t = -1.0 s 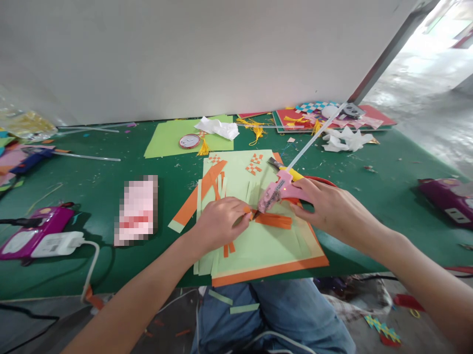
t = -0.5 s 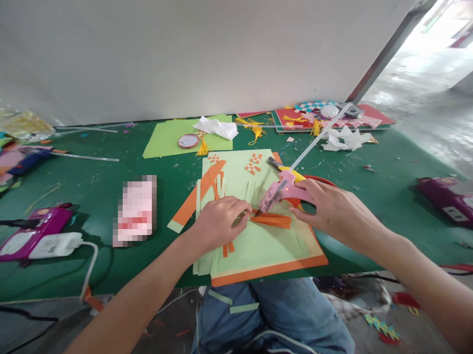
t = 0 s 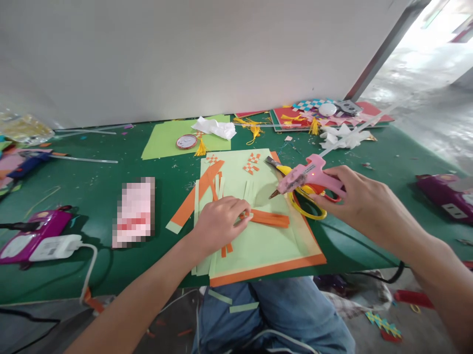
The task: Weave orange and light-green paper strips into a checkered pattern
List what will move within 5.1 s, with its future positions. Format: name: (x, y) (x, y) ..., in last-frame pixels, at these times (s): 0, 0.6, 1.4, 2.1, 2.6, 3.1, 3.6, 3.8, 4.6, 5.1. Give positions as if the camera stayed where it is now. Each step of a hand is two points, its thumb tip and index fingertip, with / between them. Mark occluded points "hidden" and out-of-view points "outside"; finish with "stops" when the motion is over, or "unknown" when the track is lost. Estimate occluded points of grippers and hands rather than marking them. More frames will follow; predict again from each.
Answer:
pink hot glue gun: (309, 174) (324, 170) (339, 163) (329, 160) stops
scissors with yellow and red handles: (299, 191) (299, 191) (299, 191) (299, 191) (302, 181) (298, 176) (264, 153) (249, 136) (255, 133) (255, 133)
left hand: (248, 216)/(247, 214) (255, 219)/(248, 215) (252, 215)/(248, 217) (252, 222)/(250, 216) (251, 221)/(250, 216) (250, 226)/(248, 217) (251, 229)/(247, 218) (251, 229)/(247, 218) (242, 223)/(250, 218) (244, 211)/(250, 210)
right hand: (310, 196)/(324, 180) (326, 192)/(338, 175) (338, 186)/(354, 173) (327, 165)/(336, 167) (305, 196)/(306, 183) (305, 193)/(309, 175) (271, 163)/(273, 149) (256, 150)/(257, 137) (263, 205)/(261, 200) (268, 235)/(262, 223)

